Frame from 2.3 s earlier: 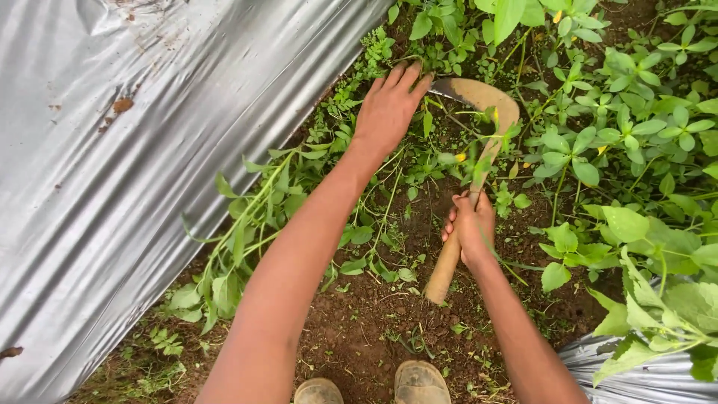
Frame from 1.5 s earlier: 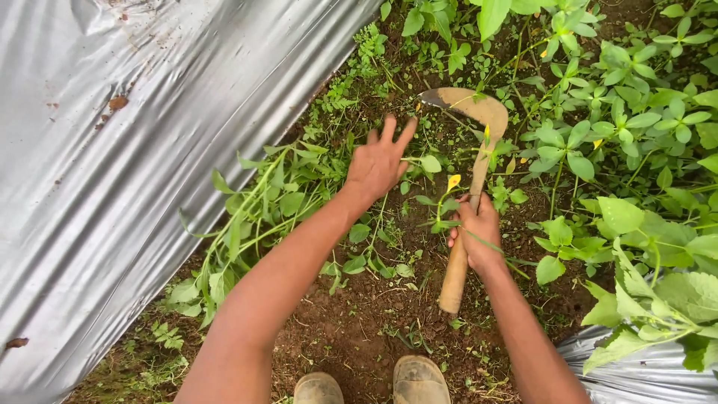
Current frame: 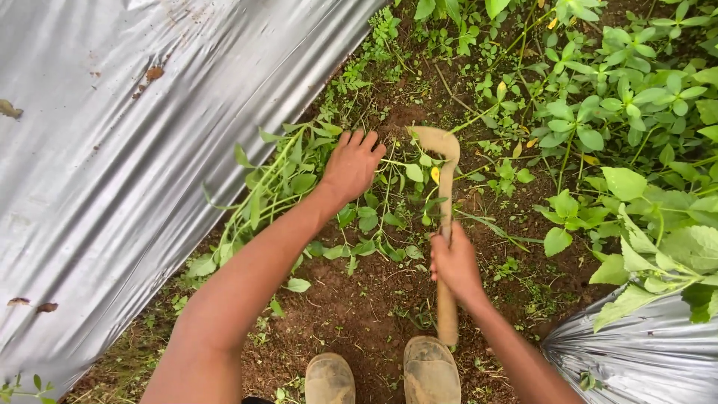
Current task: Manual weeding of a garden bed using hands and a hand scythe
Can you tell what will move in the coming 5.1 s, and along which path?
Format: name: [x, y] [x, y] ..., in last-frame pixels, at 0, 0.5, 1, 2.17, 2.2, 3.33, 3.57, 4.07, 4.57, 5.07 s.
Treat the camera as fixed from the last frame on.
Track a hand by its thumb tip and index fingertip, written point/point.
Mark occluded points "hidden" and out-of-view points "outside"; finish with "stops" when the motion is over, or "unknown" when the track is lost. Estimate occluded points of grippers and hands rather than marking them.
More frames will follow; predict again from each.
hand sickle with wooden handle: [445, 202] [418, 185] [415, 193] [440, 162] [444, 160] [468, 170] [469, 171] [412, 196] [406, 194] [414, 189]
left hand: [372, 167]/[377, 154] [362, 173]/[374, 165] [365, 185]/[372, 174] [361, 168]/[352, 131] [361, 168]/[352, 132] [374, 86]/[348, 67] [362, 126]/[363, 125] [355, 179]/[349, 160] [355, 180]/[349, 158] [348, 181]/[353, 164]
right hand: [437, 237]/[434, 235] [419, 212]/[416, 214] [420, 217]/[416, 220] [442, 202]/[440, 197] [444, 201]/[443, 196] [459, 199]/[454, 201] [464, 201]/[461, 199] [410, 226]/[407, 230] [401, 225]/[397, 225] [409, 223]/[406, 226]

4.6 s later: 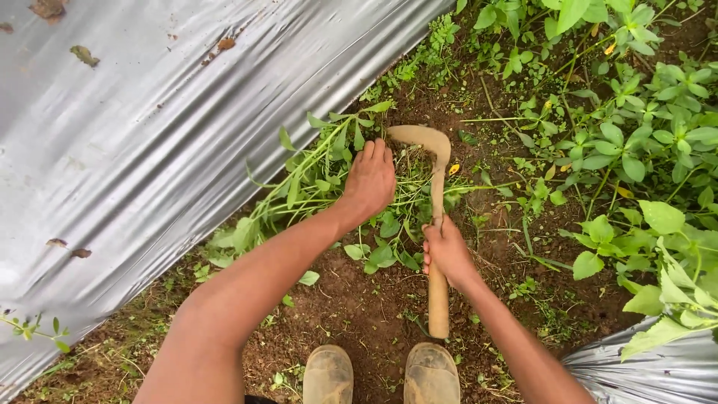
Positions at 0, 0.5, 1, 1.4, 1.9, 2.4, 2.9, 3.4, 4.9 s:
hand sickle with wooden handle: [438, 198] [447, 194] [436, 192] [505, 176] [513, 180] [462, 211] [434, 237] [455, 245] [482, 164]
bunch of pulled leafy weeds: [334, 191] [331, 194] [328, 192] [331, 196] [334, 199] [331, 208] [332, 211] [334, 218] [330, 217]
left hand: [387, 177]/[384, 155] [380, 177]/[387, 162] [386, 186]/[398, 176] [394, 185]/[397, 181] [382, 196]/[384, 182] [380, 214]/[388, 206] [380, 212]/[382, 170] [387, 218]/[386, 183] [357, 163]/[356, 138]
right hand: [429, 226]/[424, 227] [436, 226]/[433, 229] [429, 227]/[424, 226] [465, 212]/[463, 211] [493, 225]/[488, 221] [458, 244]/[452, 244] [443, 274]/[439, 268] [451, 274]/[447, 277] [449, 211]/[445, 213]

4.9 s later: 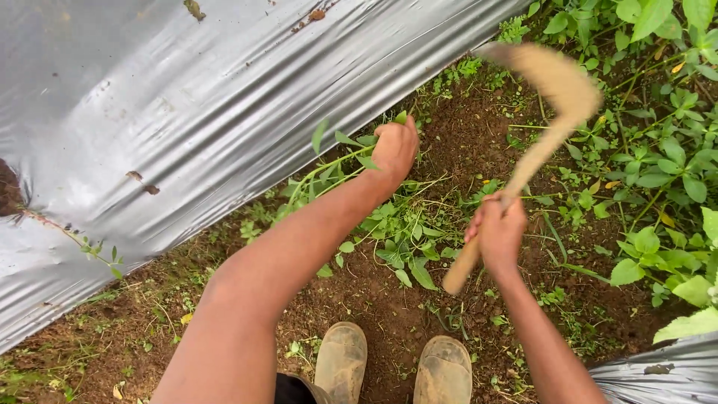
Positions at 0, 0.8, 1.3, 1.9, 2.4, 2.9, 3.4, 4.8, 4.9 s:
hand sickle with wooden handle: [532, 160] [557, 161] [527, 178] [503, 200] [535, 199] [543, 209] [544, 207] [547, 210] [550, 203]
bunch of pulled leafy weeds: [365, 202] [361, 200] [354, 212] [364, 227] [380, 219] stops
left hand: [401, 152]/[403, 128] [388, 167]/[391, 154] [377, 188]/[372, 185] [407, 205]/[403, 181] [370, 134]/[404, 104] [417, 143]/[423, 141] [421, 119]/[422, 126] [394, 150]/[399, 140] [396, 148]/[397, 143]
right hand: [491, 203]/[488, 204] [497, 206]/[495, 204] [497, 222]/[492, 222] [494, 238]/[491, 242] [512, 234]/[513, 238] [520, 241]/[520, 244] [523, 240]/[522, 243] [531, 240]/[525, 249] [537, 232]/[530, 239]

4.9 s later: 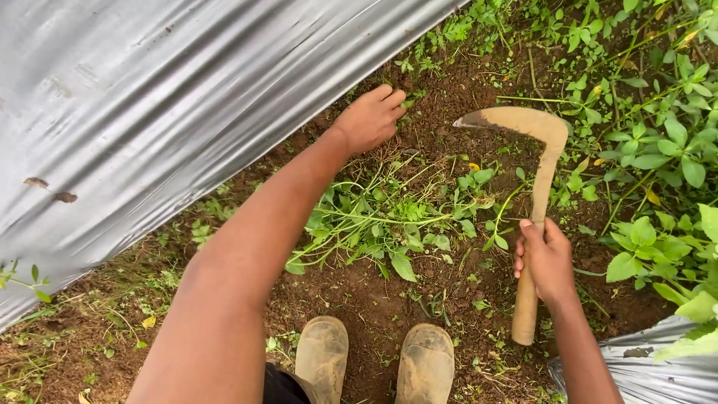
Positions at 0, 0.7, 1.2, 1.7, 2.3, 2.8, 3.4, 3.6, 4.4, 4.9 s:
hand sickle with wooden handle: [542, 191] [533, 185] [471, 226] [468, 248] [438, 232] [427, 214] [430, 247] [447, 248] [491, 249] [478, 260]
bunch of pulled leafy weeds: [365, 220] [371, 229] [365, 234] [365, 234] [333, 241] [326, 243] [329, 246] [334, 258] [343, 261] [343, 261]
left hand: [373, 128]/[374, 122] [392, 183]/[396, 174] [397, 137]/[386, 135] [409, 175]/[407, 148] [381, 242]/[373, 204] [366, 232]/[358, 206] [356, 224]/[340, 191] [370, 235]/[360, 201] [384, 279]/[401, 237] [376, 284]/[395, 237]
right hand: [528, 223]/[519, 230] [514, 218]/[509, 217] [475, 254]/[471, 257] [468, 276]/[462, 273] [448, 248]/[443, 251] [441, 235]/[438, 236] [443, 271]/[441, 268] [469, 287]/[467, 283] [490, 285]/[489, 286] [482, 293]/[477, 295]

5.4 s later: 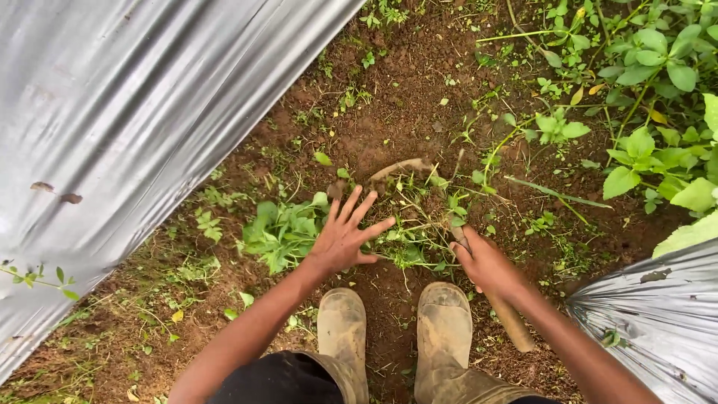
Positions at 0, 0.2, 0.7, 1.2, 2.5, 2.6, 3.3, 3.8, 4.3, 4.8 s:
hand sickle with wooden handle: [454, 224] [465, 228] [588, 172] [612, 157] [518, 188] [558, 158] [554, 188] [563, 179] [552, 213] [636, 197]
bunch of pulled leafy weeds: [342, 230] [354, 226] [359, 183] [345, 181] stops
left hand: [378, 257]/[398, 218] [387, 249]/[423, 227] [376, 174]/[385, 143] [478, 213]/[500, 193] [410, 195]/[411, 159] [412, 204]/[412, 161] [456, 218]/[473, 197] [468, 205]/[448, 184] [467, 201]/[449, 214] [460, 199]/[446, 163]
right hand: [463, 252]/[461, 250] [474, 258]/[473, 257] [562, 211]/[563, 214] [573, 205]/[572, 203] [510, 223]/[502, 225] [523, 202]/[513, 202] [535, 224]/[531, 224] [541, 214]/[538, 217] [543, 247]/[541, 245] [598, 228]/[599, 228]

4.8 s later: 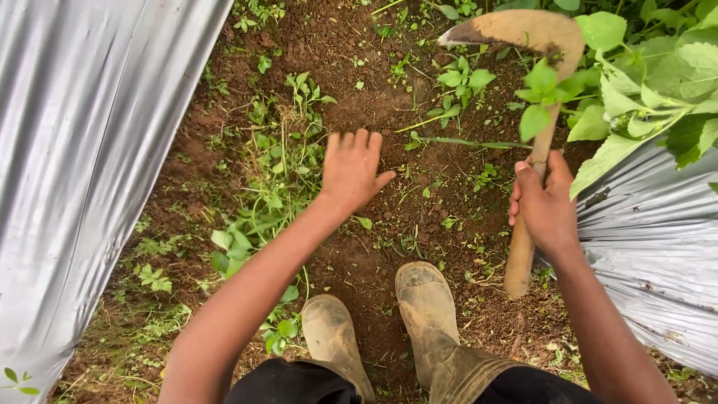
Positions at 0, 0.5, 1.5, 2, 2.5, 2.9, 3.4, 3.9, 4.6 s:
hand sickle with wooden handle: [545, 126] [531, 131] [575, 214] [555, 164] [520, 154] [529, 145] [541, 131] [536, 176] [523, 163]
left hand: [395, 174]/[372, 142] [413, 151]/[414, 150] [443, 158]/[442, 162] [341, 164]/[341, 143] [393, 182]/[411, 156] [466, 135]/[483, 98] [433, 96]/[426, 97] [387, 116]/[371, 119] [454, 113]/[422, 92]
right hand: [521, 165]/[522, 165] [512, 163]/[510, 166] [556, 249]/[556, 240] [534, 187]/[529, 183] [495, 183]/[489, 183] [501, 173]/[498, 170] [515, 162]/[514, 159] [497, 206]/[497, 203] [489, 196]/[488, 194]

